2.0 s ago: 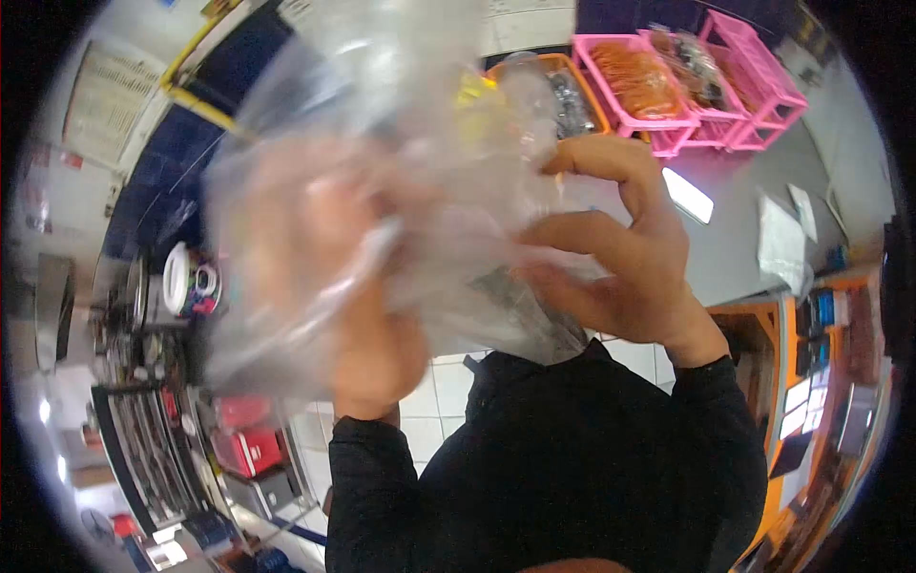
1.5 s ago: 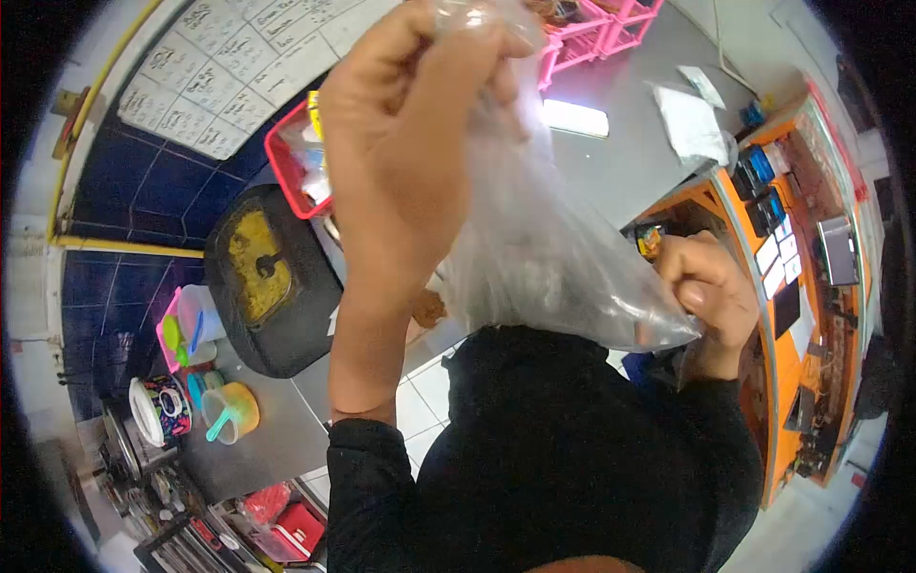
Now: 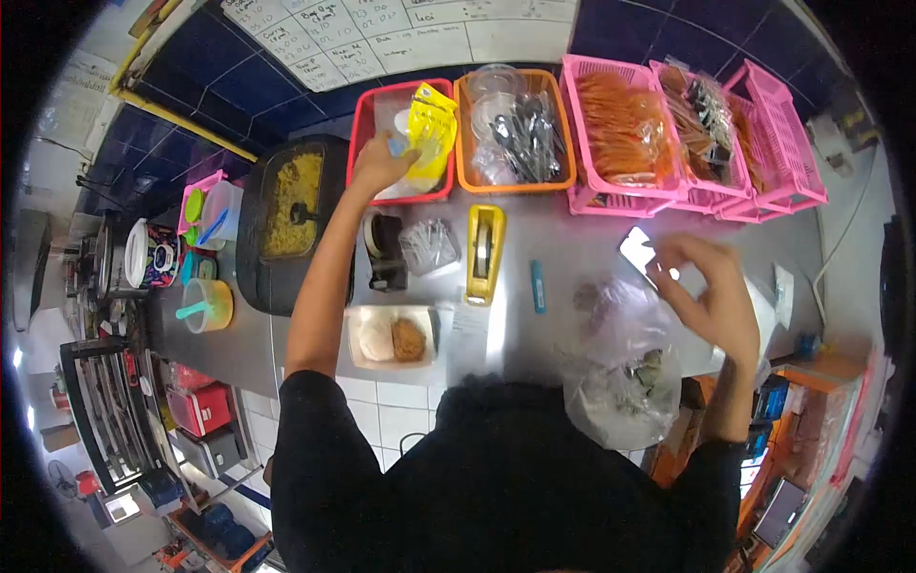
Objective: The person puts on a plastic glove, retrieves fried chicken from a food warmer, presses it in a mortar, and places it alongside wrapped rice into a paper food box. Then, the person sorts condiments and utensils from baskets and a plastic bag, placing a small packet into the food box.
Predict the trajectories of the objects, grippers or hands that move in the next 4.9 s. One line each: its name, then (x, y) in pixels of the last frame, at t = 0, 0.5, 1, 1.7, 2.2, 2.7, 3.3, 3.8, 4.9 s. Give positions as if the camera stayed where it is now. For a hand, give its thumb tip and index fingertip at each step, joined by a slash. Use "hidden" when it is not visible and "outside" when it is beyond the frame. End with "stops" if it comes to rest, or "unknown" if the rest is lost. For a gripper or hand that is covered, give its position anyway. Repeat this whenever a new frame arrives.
yellow pack of plastic gloves: (428, 136) (419, 131) (419, 131) (421, 129) (414, 114) (408, 107) (425, 96) (460, 119) (457, 132)
clear bag with round white paper liners: (398, 123) (398, 123) (398, 123) (398, 123) (398, 123) (398, 123) (398, 123) (398, 123) (414, 95)
left hand: (419, 155)/(390, 136) (395, 176)/(384, 158) (403, 189)/(394, 165) (412, 193)/(396, 162) (396, 167)/(394, 161) (391, 144)/(401, 139) (414, 120)/(426, 115) (480, 153)/(488, 156) (400, 102)/(406, 101)
right hand: (656, 282)/(654, 248) (407, 176)/(413, 157) (420, 158)/(425, 151) (428, 149)/(436, 152) (420, 139)/(428, 135) (398, 149)/(403, 142) (426, 137)/(432, 137) (488, 139)/(495, 133) (415, 103)/(428, 99)

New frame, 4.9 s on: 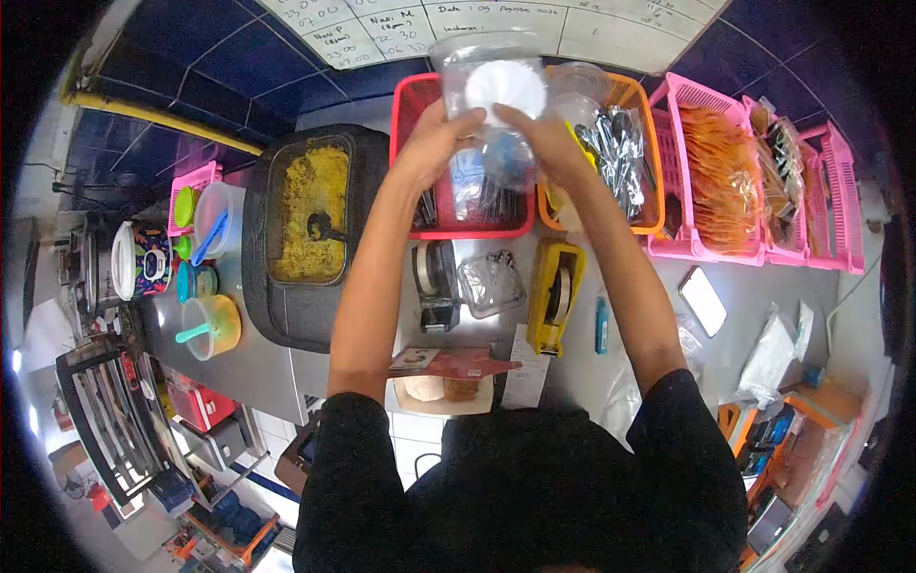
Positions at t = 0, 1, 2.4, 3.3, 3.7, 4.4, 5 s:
clear bag with round white paper liners: (498, 97) (630, 149) (598, 118) stops
bundle of wrapped black straws: (499, 198) (499, 168) (321, 179) (587, 110) (588, 127) (595, 136) (584, 139)
clear round plastic lid: hidden hidden (369, 204) (598, 98) hidden hidden hidden
left hand: (482, 107)/(483, 101) (513, 162)/(489, 151) (313, 161)/(317, 165) (591, 103)/(579, 93) (592, 113)/(577, 103) (613, 136)/(590, 130) (461, 145)/(440, 140)
right hand: (500, 109)/(506, 99) (626, 162)/(676, 133) (410, 160)/(418, 167) (618, 146)/(626, 148) (600, 184)/(626, 152) (588, 185)/(611, 147) (589, 162)/(595, 151)

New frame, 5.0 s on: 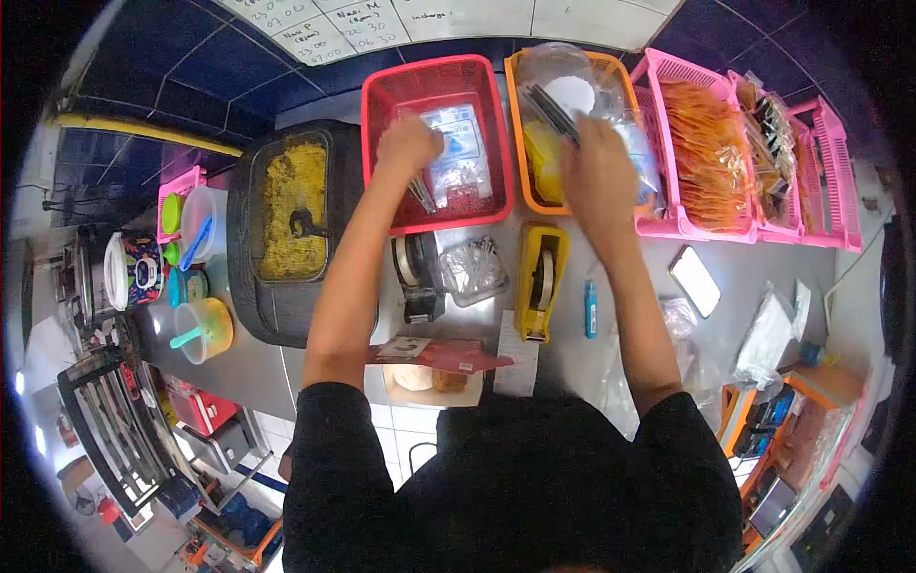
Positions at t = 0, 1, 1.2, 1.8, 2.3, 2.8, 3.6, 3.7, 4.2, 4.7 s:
bundle of wrapped black straws: (555, 117) (569, 143) stops
blue and white printed plastic pack: (457, 152) (618, 109) (626, 130) (617, 154) stops
small metal and orange tools: (422, 192) (541, 113) (560, 111) (546, 85) hidden hidden hidden hidden (552, 98) (573, 124)
stack of clear round plastic lids: (552, 63) (552, 63) (552, 63) (558, 61) (556, 64) (550, 64) (618, 13) (620, 29) (593, 80) (589, 84)
small clear zip bag: (409, 124) (409, 124) (409, 124) (409, 124) (409, 124) (409, 124) (409, 124) (409, 124) (409, 124) (430, 138)
left hand: (436, 133)/(415, 129) (548, 115)/(543, 93) (562, 118)/(559, 94) (552, 93)/(552, 86) (576, 109)/(562, 79) (574, 126)/(560, 114) (571, 118)/(558, 103) (564, 105)/(553, 90) (551, 75)/(563, 82) (442, 130)/(427, 95)
right hand: (564, 141)/(570, 129) (628, 98)/(646, 100) (635, 116)/(659, 106) (594, 80)/(591, 67) (593, 70)/(587, 61) (581, 54)/(571, 46) (633, 20)/(657, 14) (634, 36)/(657, 27) (558, 100)/(564, 82) (590, 146)/(593, 141)

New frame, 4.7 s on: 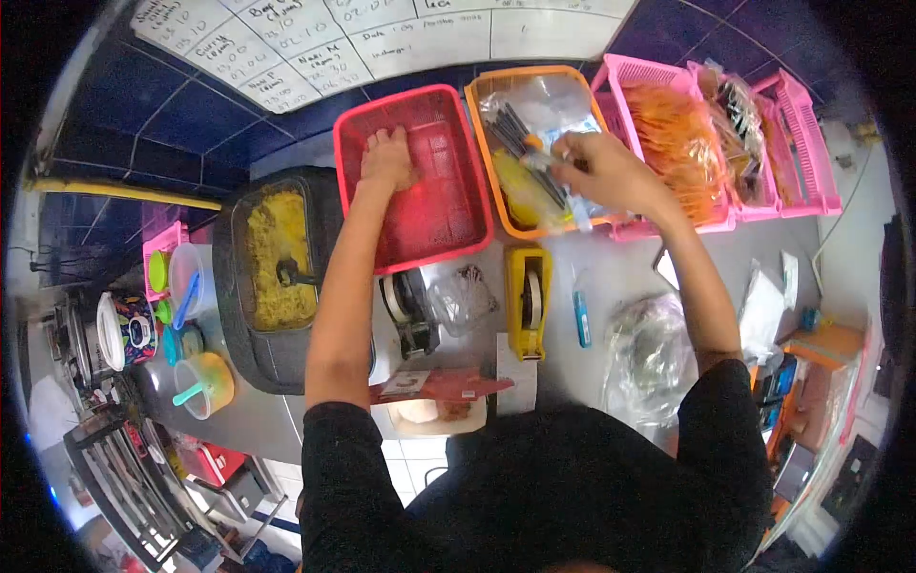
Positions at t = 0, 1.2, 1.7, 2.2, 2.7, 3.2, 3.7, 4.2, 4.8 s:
large clear plastic bag of packets: (648, 365) (648, 365) (648, 365) (648, 365) (648, 365) (648, 365) (680, 396) (679, 388) (688, 387)
small metal and orange tools: (541, 146) (550, 238) (567, 265) (560, 275) stops
small clear zip bag: (404, 175) (427, 202) (426, 213) (425, 219) (465, 232) hidden hidden hidden hidden
left hand: (414, 165)/(395, 131) (424, 204)/(425, 203) (429, 216)/(427, 215) (431, 215)/(429, 217) (464, 220)/(473, 215) (530, 231)/(529, 226) (523, 229)/(518, 225) (541, 230)/(525, 224) (686, 364)/(680, 363)
right hand: (560, 165)/(563, 159) (569, 253)/(570, 243) (571, 278)/(584, 271) (562, 278)/(572, 272) (652, 306)/(660, 291) (719, 386)/(724, 377) (673, 418)/(676, 408) (690, 379)/(688, 378) (680, 393)/(691, 368)

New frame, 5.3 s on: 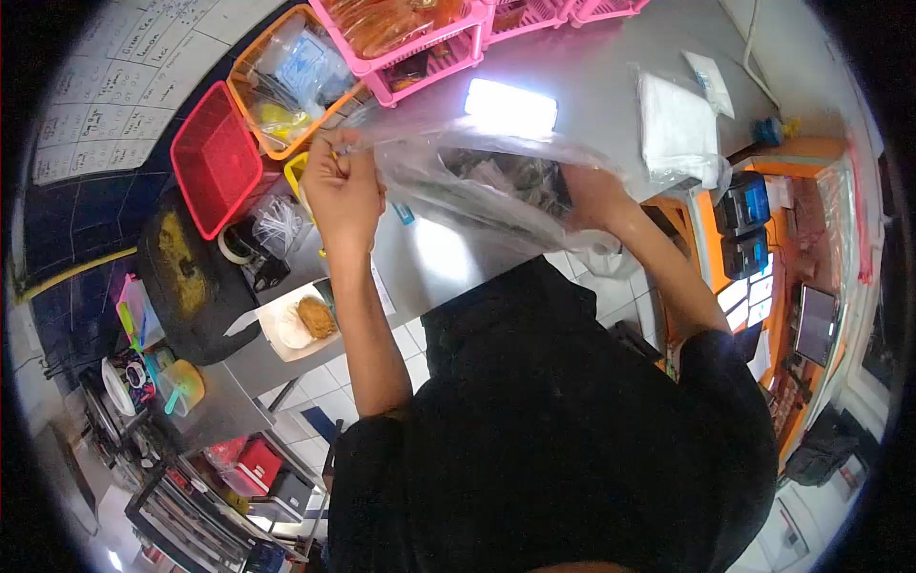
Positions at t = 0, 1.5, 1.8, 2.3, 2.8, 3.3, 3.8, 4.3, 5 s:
large clear plastic bag of packets: (498, 186) (472, 203) (470, 208) (475, 207) (499, 206) (459, 211) (472, 222) (495, 224) (479, 196)
bunch of green sauce packets: hidden hidden hidden (477, 179) (397, 33) (219, 171) (210, 186) (210, 186) hidden
small green sauce packet: hidden hidden hidden hidden hidden hidden (222, 142) (296, 322) (309, 339)
left hand: (366, 148)/(362, 147) (321, 201)/(322, 197) (314, 194)/(320, 191) (322, 173)/(327, 170) (331, 189)/(338, 193) (350, 231)/(361, 231) (358, 237)/(368, 237) (385, 254)/(398, 244) (503, 288)/(472, 270)
right hand: (565, 231)/(560, 160) (414, 197)/(388, 181) (428, 194)/(408, 184) (503, 216)/(477, 154) (448, 119)/(437, 32) (225, 181)/(204, 141) (211, 179)/(208, 140) (255, 357)/(243, 345) (550, 224)/(537, 201)

